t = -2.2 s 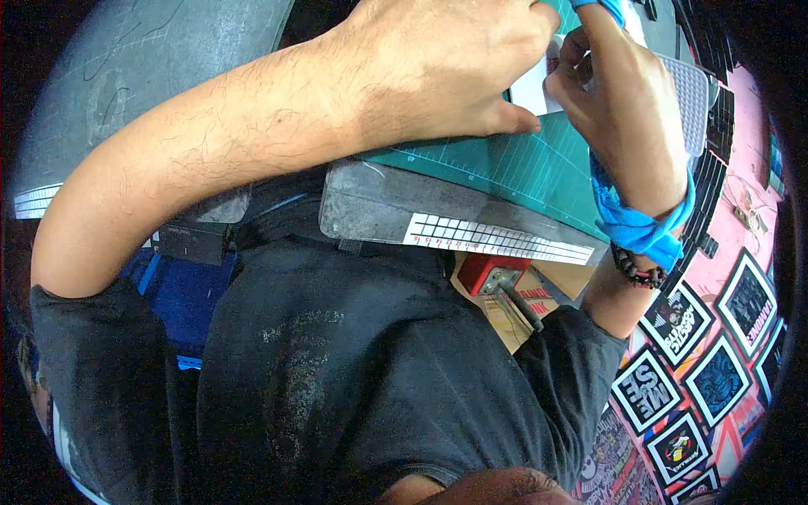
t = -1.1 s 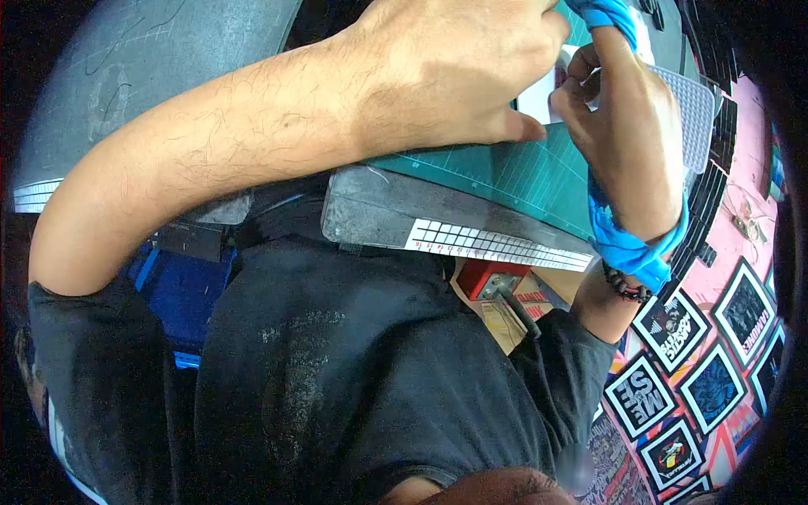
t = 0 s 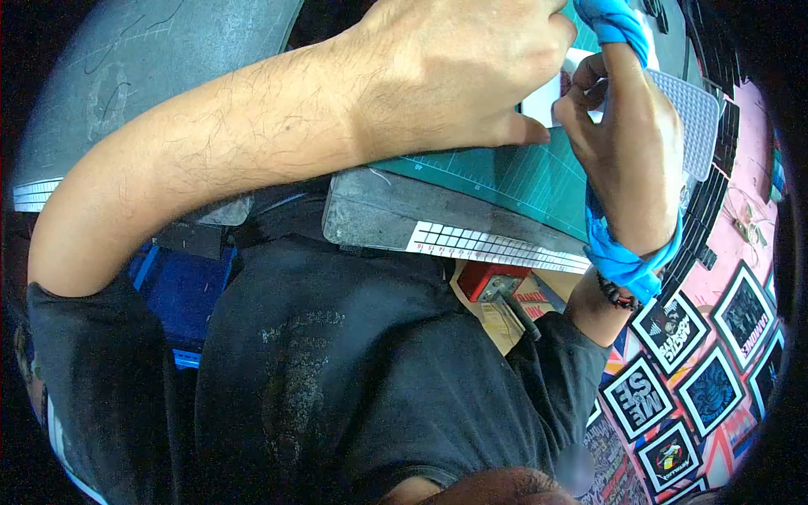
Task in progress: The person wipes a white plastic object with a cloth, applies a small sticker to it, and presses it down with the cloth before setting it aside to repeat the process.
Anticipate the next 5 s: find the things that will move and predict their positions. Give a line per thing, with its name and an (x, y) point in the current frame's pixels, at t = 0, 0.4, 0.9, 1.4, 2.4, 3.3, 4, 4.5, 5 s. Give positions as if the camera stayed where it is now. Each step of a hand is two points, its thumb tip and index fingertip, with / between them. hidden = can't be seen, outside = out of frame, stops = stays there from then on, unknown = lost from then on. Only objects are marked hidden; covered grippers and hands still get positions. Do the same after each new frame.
left hand: (533, 102)/(521, 23) (538, 111)/(525, 27) (534, 106)/(525, 24) (522, 90)/(534, 25) (525, 96)/(548, 30) (537, 116)/(552, 37) (538, 118)/(540, 33) (528, 110)/(530, 38) (528, 101)/(541, 36)
right hand: (572, 96)/(582, 41) (581, 86)/(597, 40) (575, 87)/(585, 42) (581, 86)/(598, 50) (576, 85)/(595, 60) (600, 81)/(627, 59) (574, 151)/(577, 110) (584, 147)/(582, 108) (576, 137)/(577, 94)

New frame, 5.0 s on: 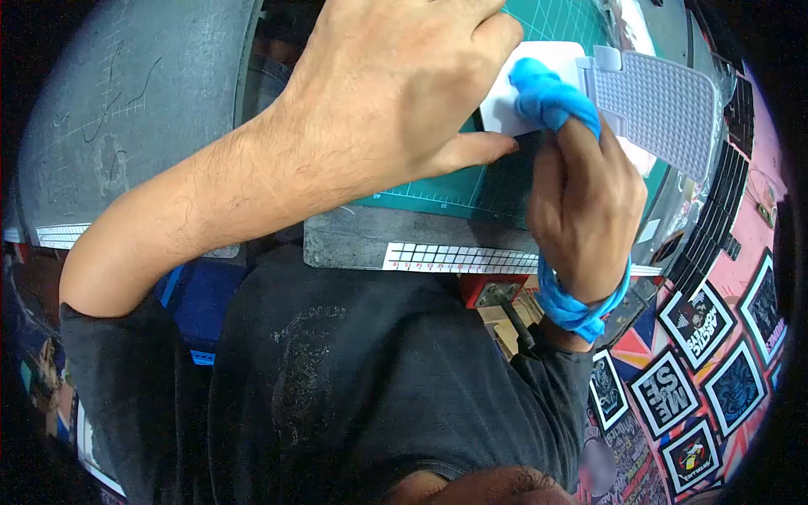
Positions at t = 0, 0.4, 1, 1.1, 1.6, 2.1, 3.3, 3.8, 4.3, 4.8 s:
left hand: (489, 109)/(486, 37) (486, 100)/(480, 34) (491, 102)/(492, 30) (494, 125)/(489, 45) (482, 115)/(483, 37) (476, 107)/(478, 38) (491, 119)/(490, 41) (489, 116)/(477, 40) (491, 124)/(473, 47) (494, 124)/(493, 41)
right hand: (547, 141)/(537, 95) (549, 137)/(537, 92) (554, 130)/(543, 93) (558, 123)/(548, 87) (554, 135)/(549, 97) (545, 139)/(536, 103) (550, 136)/(532, 93) (551, 133)/(541, 91) (555, 132)/(550, 84) (585, 161)/(582, 121)

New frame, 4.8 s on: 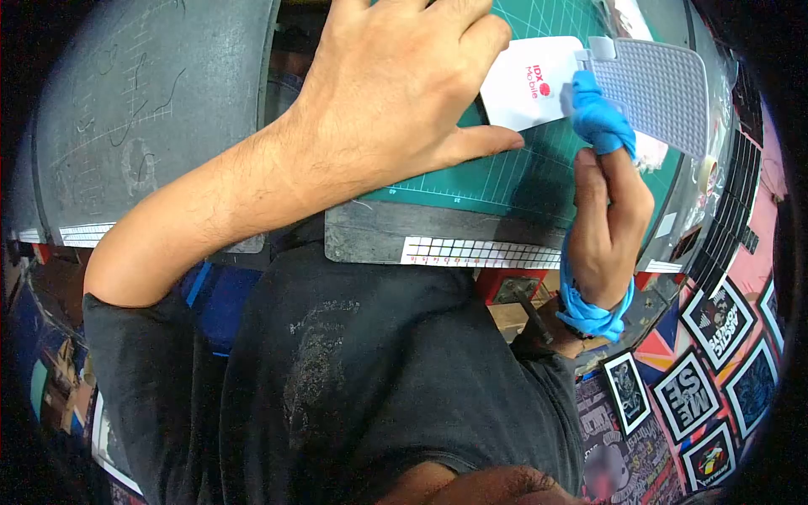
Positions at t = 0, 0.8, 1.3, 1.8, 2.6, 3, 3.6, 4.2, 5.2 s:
left hand: (497, 121)/(487, 41) (495, 101)/(481, 33) (498, 111)/(494, 42) (490, 111)/(485, 38) (482, 100)/(477, 35) (491, 106)/(489, 37) (494, 103)/(479, 36) (484, 123)/(472, 47) (495, 124)/(460, 37)
right hand: (590, 152)/(584, 113) (543, 129)/(544, 114) (549, 123)/(549, 96) (534, 126)/(535, 101) (546, 136)/(544, 103) (548, 132)/(546, 103) (542, 128)/(540, 98) (542, 124)/(537, 95) (559, 109)/(561, 105)

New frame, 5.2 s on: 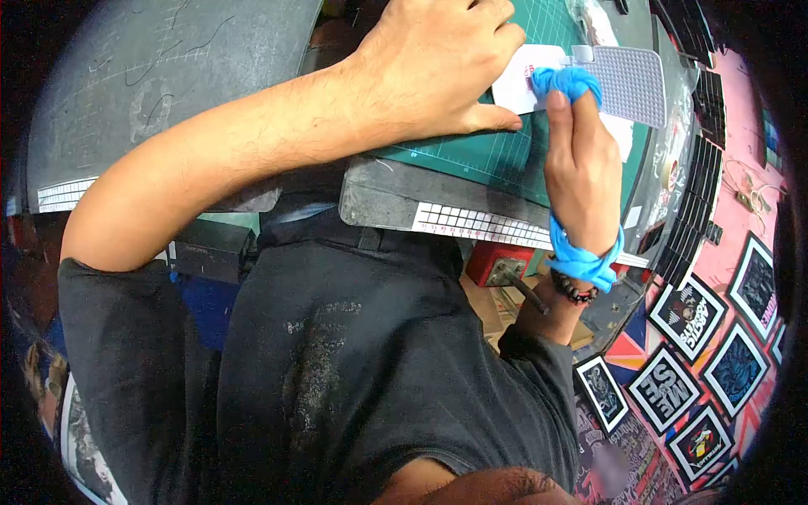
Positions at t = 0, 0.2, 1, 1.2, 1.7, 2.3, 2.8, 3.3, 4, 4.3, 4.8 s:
left hand: (502, 105)/(483, 34) (503, 100)/(482, 33) (507, 102)/(489, 38) (506, 102)/(487, 38) (509, 101)/(488, 35) (514, 109)/(490, 42) (507, 96)/(500, 35) (489, 86)/(496, 32) (514, 103)/(510, 38) unknown
right hand: (554, 93)/(553, 93) (543, 98)/(549, 98) (542, 96)/(540, 77) (537, 106)/(538, 90) (535, 97)/(534, 82) (560, 127)/(559, 113) (539, 105)/(541, 101) (530, 100)/(538, 109) (526, 102)/(536, 110) (527, 114)/(534, 115) (530, 152)/(537, 156)

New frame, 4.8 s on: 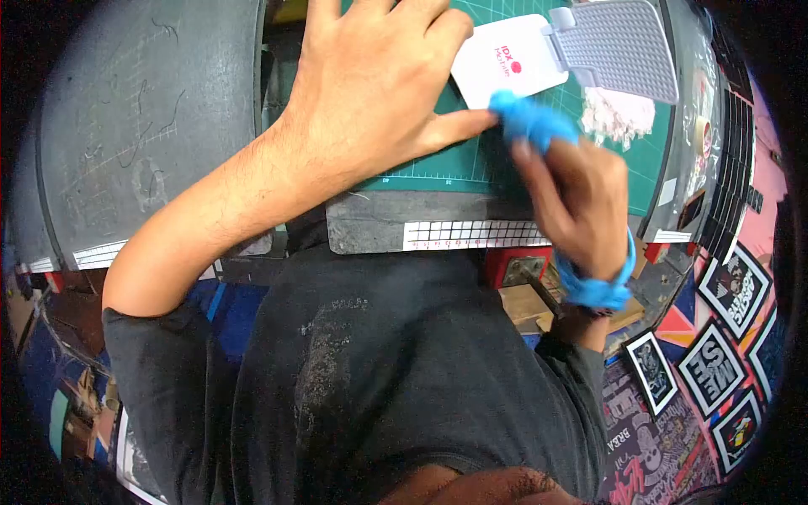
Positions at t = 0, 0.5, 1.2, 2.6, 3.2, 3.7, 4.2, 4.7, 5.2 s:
white folding phone stand: (555, 52) (546, 82) (521, 136) (511, 141) (513, 142) (523, 142) stops
small red logo sticker: (509, 62) (502, 68) (492, 95) (489, 97) (500, 98) (509, 104) (504, 99) stops
left hand: (475, 109)/(448, 35) (478, 99)/(485, 21) (468, 96)/(502, 64) (475, 102)/(503, 80) (496, 64)/(524, 51) (516, 103)/(530, 83) (499, 72)/(512, 74) (493, 71)/(505, 76) (486, 70)/(500, 78)
right hand: (518, 151)/(529, 152) (577, 172)/(642, 78) (520, 165)/(579, 110) (511, 167)/(565, 120) (521, 167)/(569, 118) (524, 169)/(572, 119) (522, 168)/(571, 117) (516, 168)/(571, 115) (513, 172)/(571, 118)

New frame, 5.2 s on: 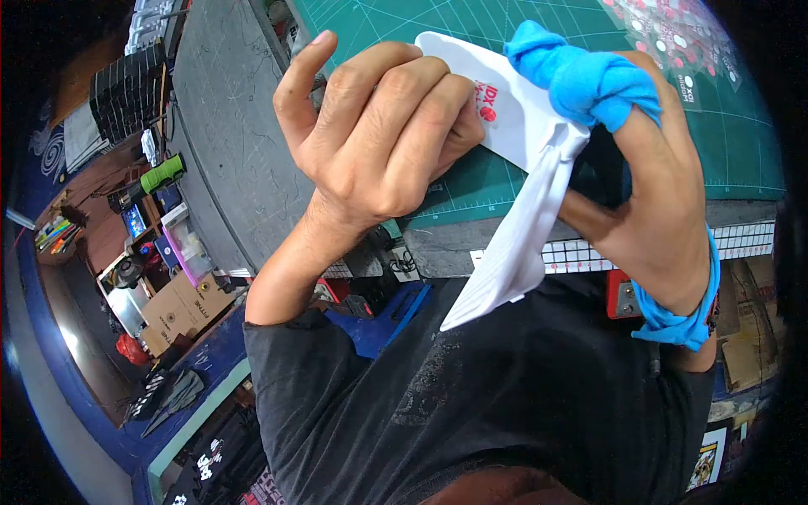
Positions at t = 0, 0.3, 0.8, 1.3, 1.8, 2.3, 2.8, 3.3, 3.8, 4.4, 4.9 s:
left hand: (450, 84)/(457, 88) (467, 95)/(453, 86) (460, 92)/(456, 89) (465, 94)/(456, 70) (459, 88)/(461, 80) (458, 88)/(463, 80) (466, 93)/(469, 82) (465, 96)/(469, 82) (459, 95)/(455, 58) (461, 88)/(467, 73) (479, 98)/(470, 27)

